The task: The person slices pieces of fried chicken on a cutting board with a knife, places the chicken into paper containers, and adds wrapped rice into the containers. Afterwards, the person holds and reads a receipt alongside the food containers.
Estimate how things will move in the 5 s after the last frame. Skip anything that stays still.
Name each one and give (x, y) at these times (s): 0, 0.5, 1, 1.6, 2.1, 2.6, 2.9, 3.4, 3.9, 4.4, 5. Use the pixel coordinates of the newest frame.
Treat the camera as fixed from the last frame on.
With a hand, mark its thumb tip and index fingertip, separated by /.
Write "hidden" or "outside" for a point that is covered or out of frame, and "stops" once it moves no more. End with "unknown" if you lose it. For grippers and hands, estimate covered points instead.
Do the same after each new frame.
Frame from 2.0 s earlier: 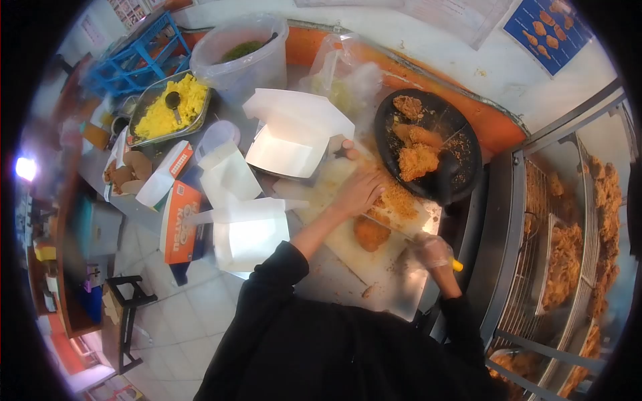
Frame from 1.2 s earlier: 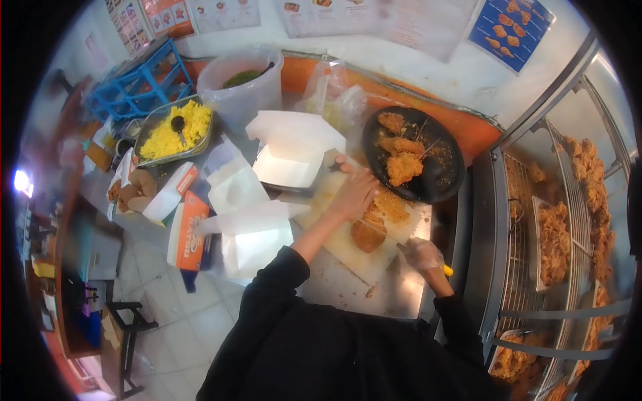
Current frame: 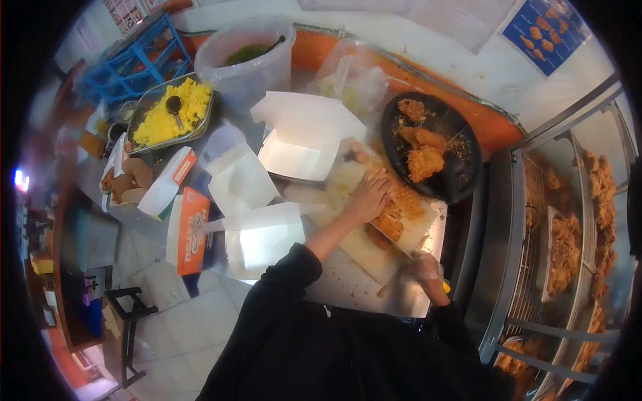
knife with yellow handle: (403, 252) (404, 250) (406, 245) (407, 251) (421, 230) (402, 198) (402, 198) (402, 198) (402, 198) (407, 200) (421, 221)
fried chicken fillet: (386, 225) (386, 225) (386, 225) (386, 225) (386, 225) (371, 217) (378, 223) (273, 246) stops
fried chicken fillet: (425, 162) (425, 162) (425, 162) (425, 162) (425, 162) (425, 162) (425, 162) (425, 162) (429, 166) (391, 230) (391, 230)
left hand: (392, 192)/(392, 180) (385, 197)/(383, 181) (377, 199)/(378, 179) (361, 210)/(355, 191) (362, 244)/(365, 225) (247, 285)/(237, 275) (252, 281)/(244, 271) (239, 273)/(234, 270) (241, 276)/(237, 270) (344, 243)/(348, 235) (397, 179)/(392, 153)
right hand: (406, 260)/(413, 259) (410, 258)/(416, 257) (413, 254)/(419, 252) (409, 256)/(413, 251) (421, 234)/(432, 233) (376, 239)/(376, 199) (369, 244)/(372, 216) (326, 217)/(333, 197) (438, 178)/(443, 176) (426, 220)/(432, 197) (430, 227)/(432, 224)

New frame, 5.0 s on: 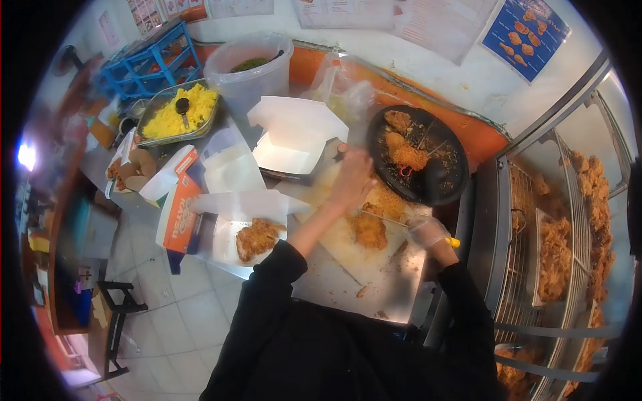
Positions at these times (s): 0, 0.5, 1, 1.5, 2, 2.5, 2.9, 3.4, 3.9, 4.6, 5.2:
knife with yellow handle: (403, 225) (402, 227) (399, 221) (398, 233) (404, 235) (402, 234) (402, 242) (400, 243) (399, 247) (396, 251) (406, 232)
left hand: (375, 176)/(370, 153) (370, 195)/(365, 173) (363, 197)/(359, 175) (363, 195)/(357, 177) (366, 199)/(361, 176) (358, 209)/(350, 190) (356, 216)/(353, 197) (364, 213)/(354, 194) (358, 215)/(353, 193) (359, 213)/(354, 192) (356, 224)/(359, 203)
right hand: (411, 228)/(412, 225) (407, 228)/(412, 224) (406, 224)/(406, 216) (406, 237)/(410, 234) (410, 235)/(413, 233) (409, 232)/(409, 230) (401, 229)/(401, 226) (407, 246)/(412, 244) (407, 246)/(409, 244) (400, 252)/(404, 251) (412, 240)/(417, 238)

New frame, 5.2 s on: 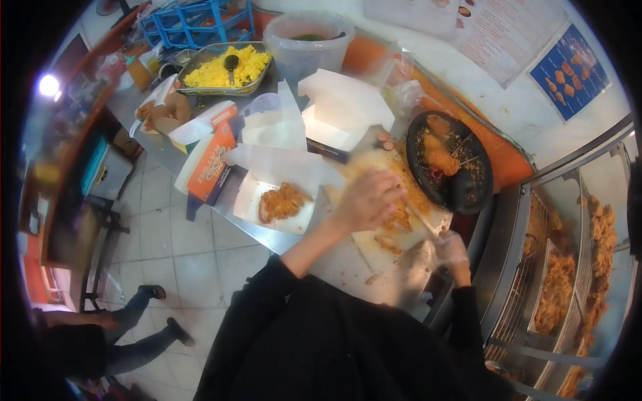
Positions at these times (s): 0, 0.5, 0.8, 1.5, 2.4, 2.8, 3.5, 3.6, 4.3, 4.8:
knife with yellow handle: (429, 229) (407, 193) (407, 193) (407, 193) (407, 193) (425, 202) (426, 230) (427, 232) (424, 237) (413, 244)
fried chicken fillet: (395, 220) (389, 214) (384, 210) (346, 124) (344, 136) stops
fried chicken fillet: (442, 161) (442, 161) (442, 161) (442, 161) (430, 171) (391, 223) stops
left hand: (394, 204)/(402, 184) (290, 177)/(299, 164) (287, 188)/(294, 177) (285, 181)/(295, 170) (297, 174)/(304, 158) (302, 171)/(306, 155) (415, 179)/(419, 157) (415, 183)/(420, 163) (414, 182)/(417, 163) (399, 195)/(403, 180)
right hand: (432, 238)/(436, 239) (380, 242)/(388, 204) (386, 226)/(389, 196) (328, 133)/(340, 130) (428, 169)/(432, 162) (422, 217)/(435, 201) (425, 239)/(429, 234) (424, 240)/(430, 238) (423, 245)/(428, 246) (414, 250)/(419, 251)

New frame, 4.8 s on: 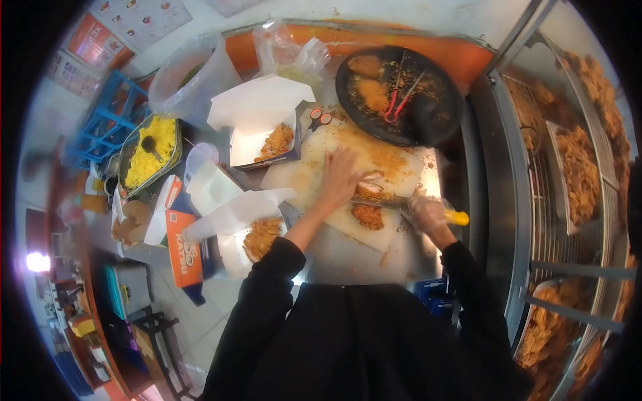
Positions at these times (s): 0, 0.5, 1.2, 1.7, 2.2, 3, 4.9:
knife with yellow handle: (403, 207) (401, 214) (403, 216) (410, 230) (409, 225) (394, 291) (370, 152)
fried chicken fillet: (368, 207) (368, 207) (368, 207) (368, 207) (371, 202) (346, 305) (197, 173)
orange and white Katsu paper box: (185, 250) (185, 250) (185, 250) (185, 250) (185, 250) hidden (165, 244)
left hand: (360, 168)/(356, 149) (355, 171)/(347, 152) (350, 179)/(341, 160) (355, 187)/(345, 168) (357, 196)/(353, 176) (339, 308)/(355, 303) (149, 241)/(153, 221)
right hand: (411, 206)/(416, 205) (405, 216)/(412, 212) (405, 218)/(412, 213) (414, 229)/(418, 227) (415, 228)/(416, 223) (379, 298)/(393, 298) (171, 194)/(187, 177)

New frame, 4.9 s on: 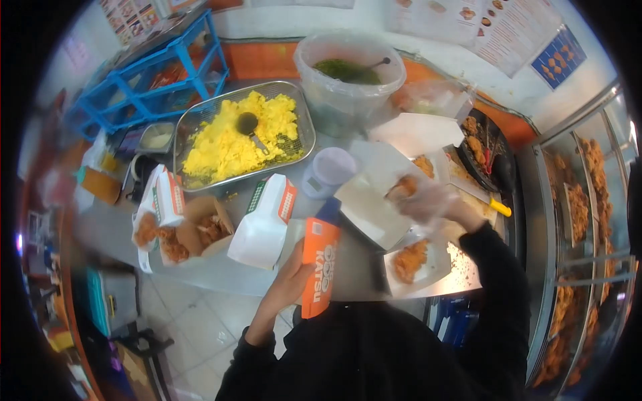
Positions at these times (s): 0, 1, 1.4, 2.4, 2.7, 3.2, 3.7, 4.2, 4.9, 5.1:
knife with yellow handle: (476, 193) (476, 193) (476, 193) (489, 236) (488, 252) (484, 239) (498, 225) (495, 226) (486, 228) (491, 226)
fried chicken fillet: (405, 186) (391, 207) stops
fried chicken fillet: (475, 148) (480, 147) (497, 197) (474, 228) stops
orange and white Katsu paper box: (316, 266) (343, 232) stops
left hand: (312, 263)/(312, 233) (339, 226)/(304, 214) (528, 228)/(527, 205) (514, 193)/(512, 187) (517, 202)/(514, 194) (539, 205)/(542, 189) (494, 180)/(488, 163) (493, 198)/(487, 181) unknown
right hand: (396, 204)/(399, 188) (491, 153)/(493, 155) (508, 201)/(510, 211) (492, 246)/(493, 241) (491, 258)/(492, 257) (486, 238)/(488, 240) (505, 229)/(505, 230) (500, 228)/(501, 228) (490, 231)/(492, 230) (497, 230)/(497, 228)

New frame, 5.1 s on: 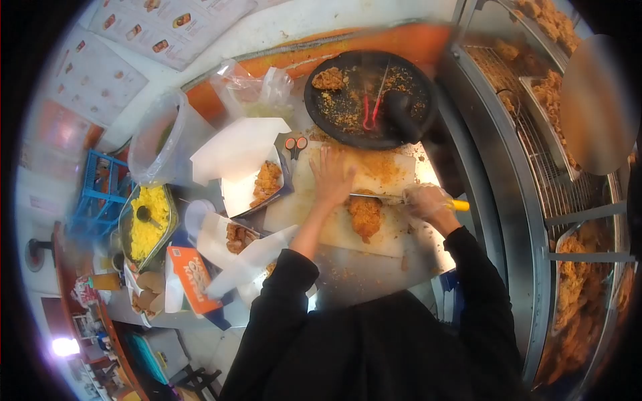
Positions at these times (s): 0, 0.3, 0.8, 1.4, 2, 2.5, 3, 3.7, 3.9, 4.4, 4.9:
knife with yellow handle: (403, 198) (409, 209) (402, 209) (407, 210) (414, 218) (404, 231) (401, 224) (401, 247) (399, 241) (403, 234) (402, 225)
left hand: (355, 164)/(340, 147) (360, 168)/(345, 151) (357, 169)/(345, 148) (354, 149)/(343, 136) (359, 166)/(361, 158) (360, 171)/(348, 158) (350, 169)/(337, 153) (353, 187)/(339, 168) (348, 186)/(334, 170) (344, 187)/(328, 170) (345, 186)/(329, 168)
right hand: (412, 203)/(414, 199) (412, 210)/(420, 207) (409, 212)/(414, 212) (416, 218)/(418, 215) (408, 220)/(412, 223) (409, 233)/(415, 232) (406, 225)/(411, 225) (406, 246)/(410, 243) (405, 241)/(408, 239) (407, 236)/(410, 234) (413, 223)/(417, 222)

